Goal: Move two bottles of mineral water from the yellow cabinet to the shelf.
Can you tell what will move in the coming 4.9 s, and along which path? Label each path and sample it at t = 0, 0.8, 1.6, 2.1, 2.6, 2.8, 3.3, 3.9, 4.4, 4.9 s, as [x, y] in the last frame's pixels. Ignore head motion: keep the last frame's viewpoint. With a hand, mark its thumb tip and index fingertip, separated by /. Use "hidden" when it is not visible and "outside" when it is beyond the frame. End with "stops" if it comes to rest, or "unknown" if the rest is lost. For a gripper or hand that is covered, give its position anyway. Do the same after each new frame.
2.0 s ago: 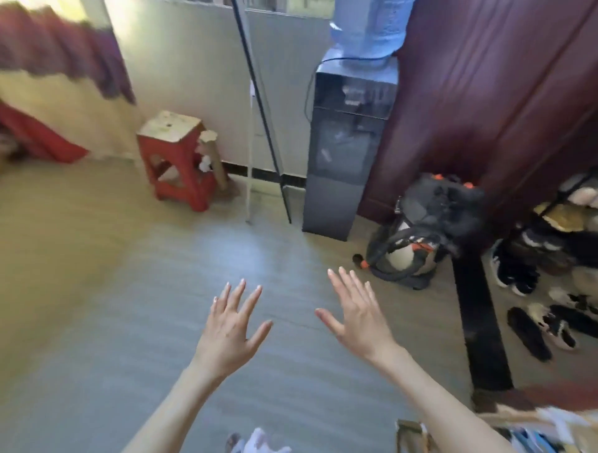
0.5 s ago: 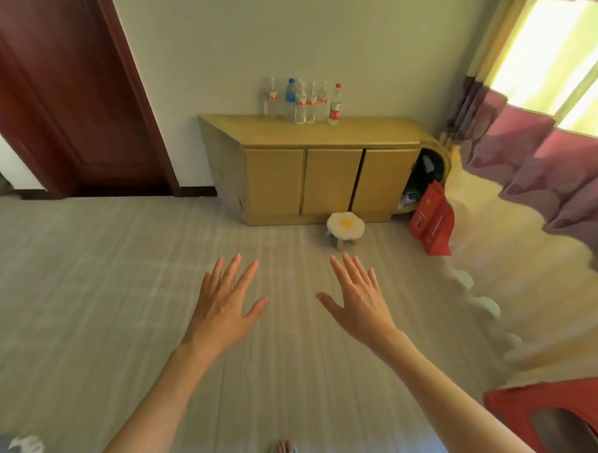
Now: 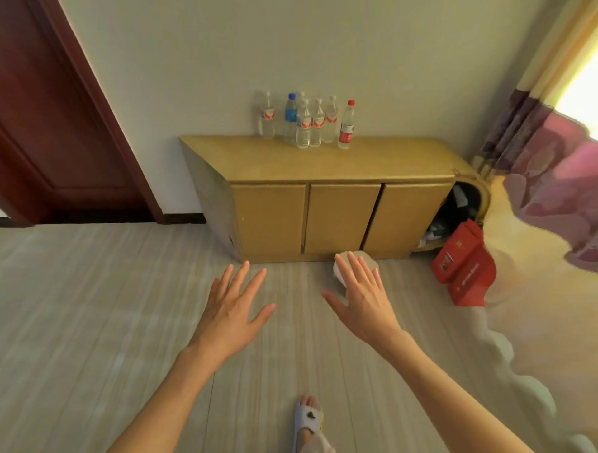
clear water bottle with white cap and red-white label: [304, 127] [304, 127] [304, 127] [307, 127] [325, 128] [343, 137] [384, 241] outside hidden hidden
clear water bottle with white cap and red-white label: [317, 126] [317, 126] [317, 126] [319, 126] [344, 135] [359, 148] [385, 284] outside hidden hidden
left hand: [270, 305]/[260, 262] [288, 129]/[282, 120] [309, 103]/[308, 94] [306, 108]/[310, 103] [329, 102]/[336, 96] [350, 109]/[360, 104] [395, 204]/[416, 203] outside unknown
right hand: [323, 288]/[338, 249] [315, 127]/[323, 113] [319, 103]/[320, 93] [322, 109]/[323, 105] [345, 111]/[353, 107] [362, 122]/[373, 117] [396, 244]/[418, 246] unknown

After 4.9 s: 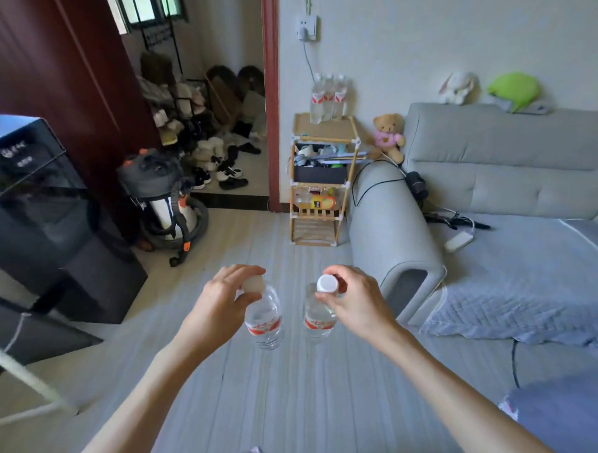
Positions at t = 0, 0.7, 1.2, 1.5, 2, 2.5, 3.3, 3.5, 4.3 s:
clear water bottle with white cap and red-white label: [263, 316] [300, 143] [319, 105] [327, 88] [332, 90] stops
clear water bottle with white cap and red-white label: [320, 311] [336, 143] [344, 105] [346, 91] stops
left hand: [256, 290]/[265, 269] [298, 133]/[306, 124] [319, 94]/[324, 88] [326, 75]/[329, 69] [332, 81]/[338, 77] [333, 82]/[338, 78] [338, 82]/[335, 79] [336, 84]/[339, 79] [333, 82]/[335, 78]
right hand: [315, 294]/[322, 278] [337, 134]/[342, 128] [345, 91]/[348, 89] [347, 79]/[350, 76] [346, 83]/[349, 81] [346, 84]/[342, 79] [345, 83]/[347, 81] [346, 85]/[345, 80] [342, 83]/[343, 79]

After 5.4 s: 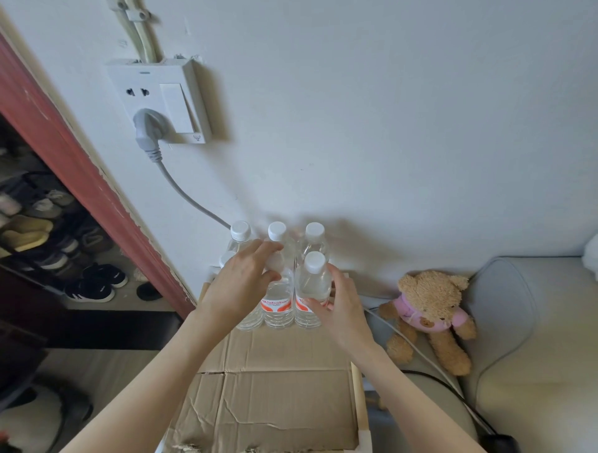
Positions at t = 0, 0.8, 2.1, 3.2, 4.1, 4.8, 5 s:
left hand: [276, 270]/[280, 243] [267, 352]/[255, 308] unknown
right hand: [301, 300]/[322, 262] [302, 364]/[319, 313] unknown

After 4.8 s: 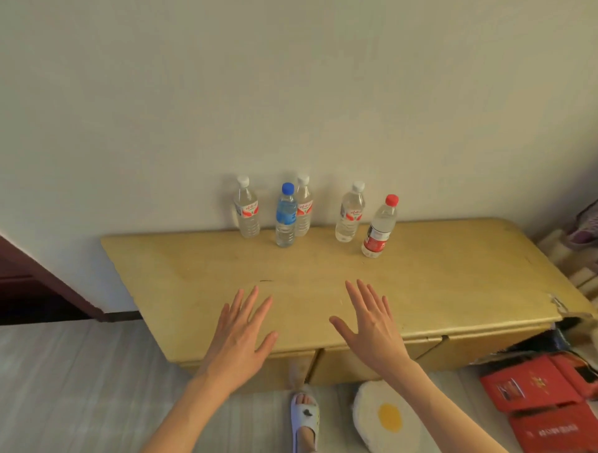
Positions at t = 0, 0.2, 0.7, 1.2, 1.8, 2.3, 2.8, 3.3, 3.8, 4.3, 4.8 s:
clear water bottle with white cap and red-white label: [303, 206] [303, 206] [303, 206] [306, 211] [323, 230] [340, 305] outside hidden hidden hidden hidden
clear water bottle with white cap and red-white label: [350, 213] [350, 213] [350, 213] [347, 214] [352, 235] [380, 338] outside hidden hidden hidden hidden
left hand: [276, 331]/[270, 294] [292, 245]/[287, 225] [300, 197]/[303, 179] [298, 201]/[306, 188] [329, 202]/[332, 193] [359, 281]/[376, 275] outside unknown
right hand: [331, 313]/[347, 275] [344, 243]/[354, 219] [354, 185]/[358, 171] [356, 191]/[354, 184] [359, 209]/[364, 201] [400, 317]/[420, 305] outside unknown

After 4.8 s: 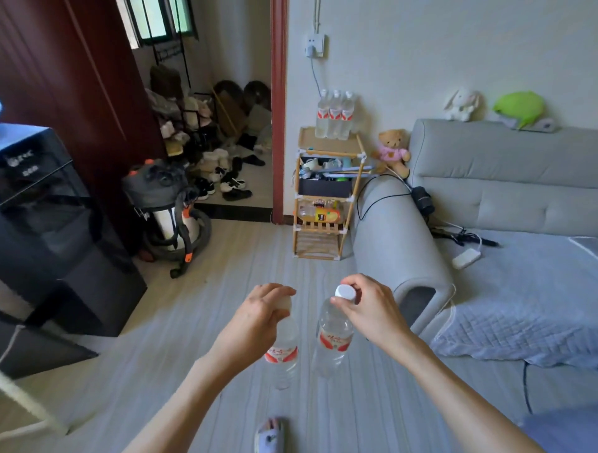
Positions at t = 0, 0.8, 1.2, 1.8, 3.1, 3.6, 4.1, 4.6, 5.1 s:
clear water bottle with white cap and red-white label: [281, 346] [315, 154] [324, 115] [323, 105] [325, 104] [324, 106] [324, 107] [321, 121] [323, 119]
clear water bottle with white cap and red-white label: [335, 333] [343, 154] [345, 112] [336, 101] [338, 101] [337, 103] [337, 107] [336, 120] [337, 118]
left hand: [281, 303]/[292, 286] [315, 139]/[322, 132] [323, 100]/[327, 95] [323, 97]/[328, 93] [324, 100]/[327, 95] [322, 103]/[322, 95] [326, 112]/[321, 101] [324, 125]/[318, 121] [326, 122]/[319, 121]
right hand: [331, 296]/[341, 286] [343, 141]/[347, 139] [346, 102]/[350, 100] [337, 97]/[339, 94] [337, 101]/[336, 98] [336, 102]/[337, 100] [334, 114]/[339, 104] [333, 128]/[339, 123] [333, 127]/[339, 120]

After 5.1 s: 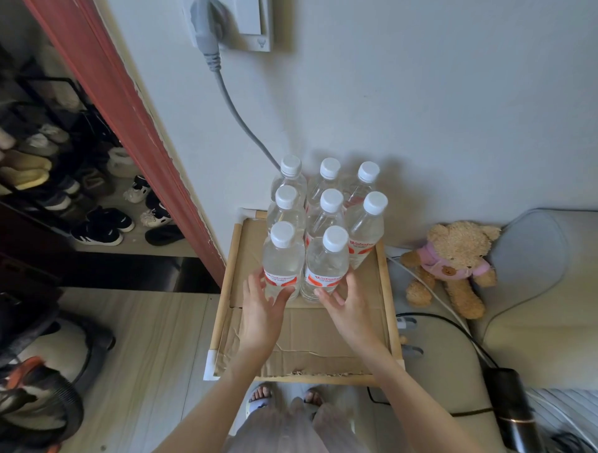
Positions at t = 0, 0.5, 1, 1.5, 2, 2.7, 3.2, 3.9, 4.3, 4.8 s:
left hand: [292, 285]/[271, 266] [287, 290]/[268, 264] [289, 291]/[271, 266] [296, 309]/[267, 263] outside unknown
right hand: [313, 292]/[332, 258] [313, 294]/[331, 268] [314, 294]/[330, 269] [311, 303]/[339, 266] outside/[231, 383] unknown

